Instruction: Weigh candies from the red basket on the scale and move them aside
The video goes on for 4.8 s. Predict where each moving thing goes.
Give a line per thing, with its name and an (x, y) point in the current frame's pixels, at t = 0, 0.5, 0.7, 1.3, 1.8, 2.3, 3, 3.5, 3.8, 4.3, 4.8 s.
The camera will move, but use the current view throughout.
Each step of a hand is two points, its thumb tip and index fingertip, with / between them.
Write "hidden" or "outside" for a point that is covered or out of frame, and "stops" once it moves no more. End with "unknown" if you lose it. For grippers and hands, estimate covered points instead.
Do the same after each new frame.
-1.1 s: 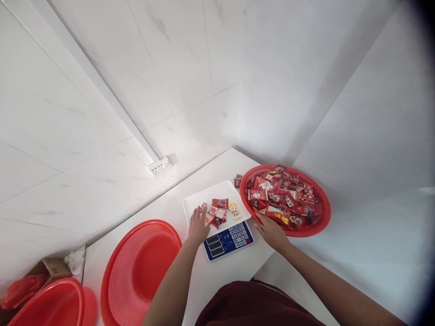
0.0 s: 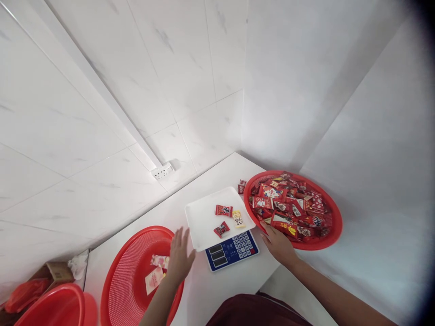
pair of dark red candies: (223, 218) (226, 217) (227, 217) (208, 232) (178, 249) (166, 255) (166, 255) (166, 255) (166, 255) hidden hidden
yellow and white candy: (239, 219) (239, 219) (239, 219) (226, 221) (183, 259) hidden hidden hidden (135, 300) hidden hidden
small red candy with white label: hidden hidden hidden hidden hidden hidden hidden (283, 203) (242, 228) (237, 226) (226, 221)
red and white candy: hidden hidden hidden hidden hidden hidden hidden hidden (232, 234) (219, 242) (219, 245)
left hand: (191, 249)/(188, 230) (229, 224)/(228, 210) (229, 221)/(226, 215) (212, 229)/(213, 227) (184, 251)/(186, 248) (165, 252)/(176, 248) (193, 253)/(194, 244) (208, 246)/(208, 241) (234, 238)/(237, 231) (216, 237)/(217, 233) (220, 239)/(222, 237)
right hand: (262, 234)/(258, 223) (263, 233)/(258, 223) (256, 232)/(251, 222) (225, 226)/(222, 220) (233, 235)/(227, 225) (293, 209)/(298, 202) (291, 211)/(285, 205) (281, 203)/(279, 205) (238, 235)/(235, 235) (233, 230)/(233, 226) (223, 248)/(227, 255)

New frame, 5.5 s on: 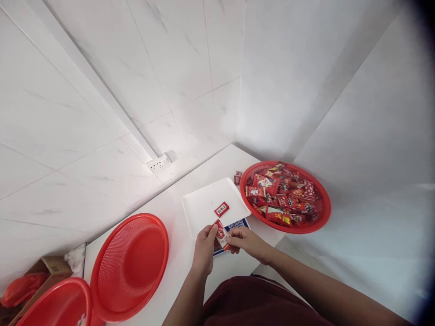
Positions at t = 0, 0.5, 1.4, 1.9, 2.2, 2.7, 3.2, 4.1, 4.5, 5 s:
red and white candy: (222, 234) (207, 215) stops
red packet with yellow lettering: hidden hidden hidden hidden hidden hidden (292, 183) (204, 203) stops
red candy with white dots: hidden hidden hidden hidden hidden hidden hidden (227, 222) (225, 255) (217, 264)
small orange-red candy: hidden hidden hidden hidden hidden hidden hidden (250, 236) (259, 269) (238, 243)
left hand: (218, 224)/(222, 232) (209, 225)/(201, 221) (214, 244)/(212, 241) (213, 245)/(212, 242) (214, 244)/(212, 241) (212, 245)/(211, 242) (215, 241)/(213, 239) (213, 245)/(217, 244) (220, 253)/(215, 256) (214, 259)/(210, 262)
right hand: (224, 239)/(228, 246) (259, 213)/(255, 211) (279, 198)/(277, 199) (284, 195)/(292, 186) (294, 199)/(293, 194) (287, 197)/(292, 187) (303, 187)/(297, 180) (230, 219)/(226, 223) (230, 245)/(230, 252) (238, 246)/(235, 234)

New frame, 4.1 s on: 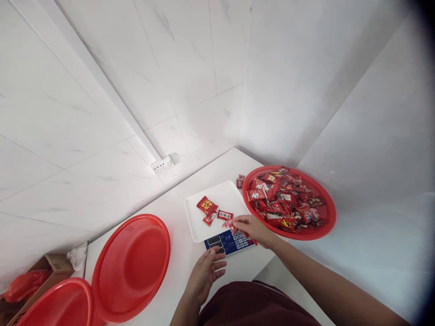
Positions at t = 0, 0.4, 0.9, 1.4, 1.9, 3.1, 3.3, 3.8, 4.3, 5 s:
red candy with white dots: (229, 225) (227, 259) (218, 267) (221, 268) (229, 272) (207, 226) (207, 226) (207, 226) (207, 221) (140, 258)
small orange-red candy: (253, 240) (261, 274) (240, 247) (216, 223) stops
left hand: (215, 248)/(219, 247) (222, 256)/(216, 259) (216, 262)/(211, 265) (220, 265)/(216, 266) (224, 265)/(222, 273) (204, 258)/(202, 274) (206, 259)/(204, 275) (207, 235)/(204, 234) (204, 227)/(203, 221) (196, 241)/(192, 230)
right hand: (233, 222)/(229, 226) (232, 248)/(232, 255) (240, 250)/(238, 237) (229, 256)/(226, 258) (234, 275)/(238, 278) (234, 262)/(238, 266) (232, 262)/(236, 265) (237, 263)/(239, 266) (240, 259)/(241, 261) (221, 222)/(214, 218)

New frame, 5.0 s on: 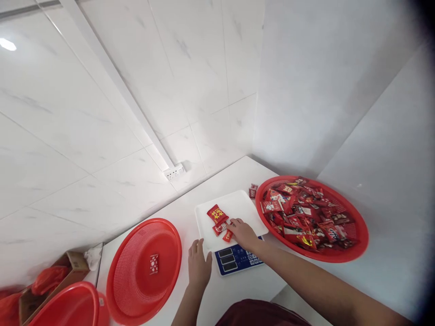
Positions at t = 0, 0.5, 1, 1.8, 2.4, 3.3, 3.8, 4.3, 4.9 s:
small red candy with white label: (230, 223) (236, 226) (242, 230) (229, 231) (224, 237) hidden hidden hidden hidden
red and white candy: (220, 228) (220, 228) (220, 228) hidden hidden (217, 231) (219, 236) (163, 248) (152, 250)
red packet with yellow lettering: (217, 215) (218, 214) (217, 215) (218, 231) (222, 246) (166, 258) (171, 258) stops
small orange-red candy: (228, 235) (230, 229) (235, 225) (222, 226) hidden hidden (163, 248) stops
left hand: (206, 252)/(203, 239) (223, 232)/(217, 216) (224, 222)/(222, 218) (222, 237)/(220, 226) (223, 243)/(222, 235) (165, 255)/(174, 248) (219, 236)/(217, 233) (164, 254)/(168, 245) (210, 252)/(211, 244)
right hand: (232, 233)/(225, 228) (235, 227)/(230, 229) (241, 225)/(237, 228) (226, 226)/(223, 226) (228, 232)/(221, 227) (228, 231)/(216, 227) (226, 234)/(221, 238) (292, 223)/(294, 209) (313, 218)/(315, 204)

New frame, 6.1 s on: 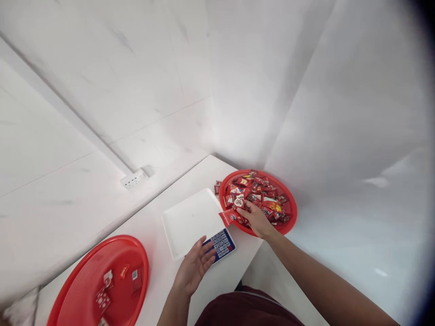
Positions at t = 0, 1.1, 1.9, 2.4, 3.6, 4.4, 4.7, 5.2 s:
small red candy packet: (228, 217) (189, 234) stops
pair of dark red and white candies: (239, 205) (208, 228) (201, 225) stops
dark red oblong candy: hidden hidden hidden hidden hidden (202, 279) (202, 262) (190, 219)
large red candy packet: hidden hidden hidden hidden (251, 213) (202, 287) (193, 284) (194, 298)
pink and yellow candy: hidden hidden hidden hidden hidden (200, 264) (192, 266) (193, 278)
left hand: (202, 241)/(206, 237) (194, 253)/(192, 250) (197, 275)/(197, 273) (199, 275)/(199, 273) (193, 266)/(192, 265) (201, 269)/(200, 259) (189, 270)/(187, 264) (192, 280)/(189, 272)
right hand: (237, 207)/(235, 202) (204, 229)/(203, 229) (209, 232)/(205, 222) (250, 223)/(248, 211) (253, 204)/(252, 207) (203, 271)/(206, 274) (202, 257)/(206, 260) (197, 260)/(199, 260)

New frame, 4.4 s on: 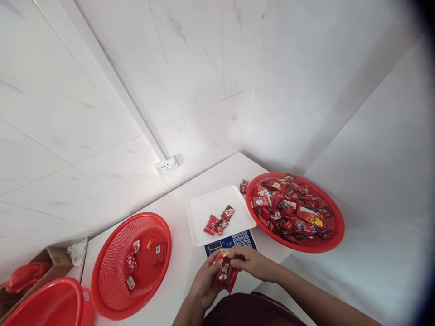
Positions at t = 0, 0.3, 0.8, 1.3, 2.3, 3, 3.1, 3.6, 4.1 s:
dark red oblong candy: (225, 269) (225, 254) (215, 210) (215, 210) (215, 210) (215, 210) (215, 210) hidden hidden
large red candy packet: (226, 276) (214, 272) (214, 284) (215, 279) (221, 264) (202, 215) (202, 215) hidden hidden
pink and yellow candy: (224, 254) (213, 255) (213, 266) (249, 277) (249, 286) (254, 279) (249, 277) (236, 272) (238, 273)
left hand: (224, 259)/(223, 250) (211, 258)/(208, 252) (213, 267)/(210, 260) (216, 276)/(211, 269) (216, 254)/(215, 257) (210, 241)/(209, 243) (219, 261)/(217, 263) (233, 276)/(233, 283) (228, 271)/(230, 279)
right hand: (229, 262)/(231, 266) (226, 249)/(229, 253) (221, 251)/(221, 252) (245, 267)/(250, 270) (229, 271)/(234, 275) (237, 261)/(241, 267) (236, 263)/(238, 263) (230, 273)/(228, 259) (233, 273)/(231, 263)

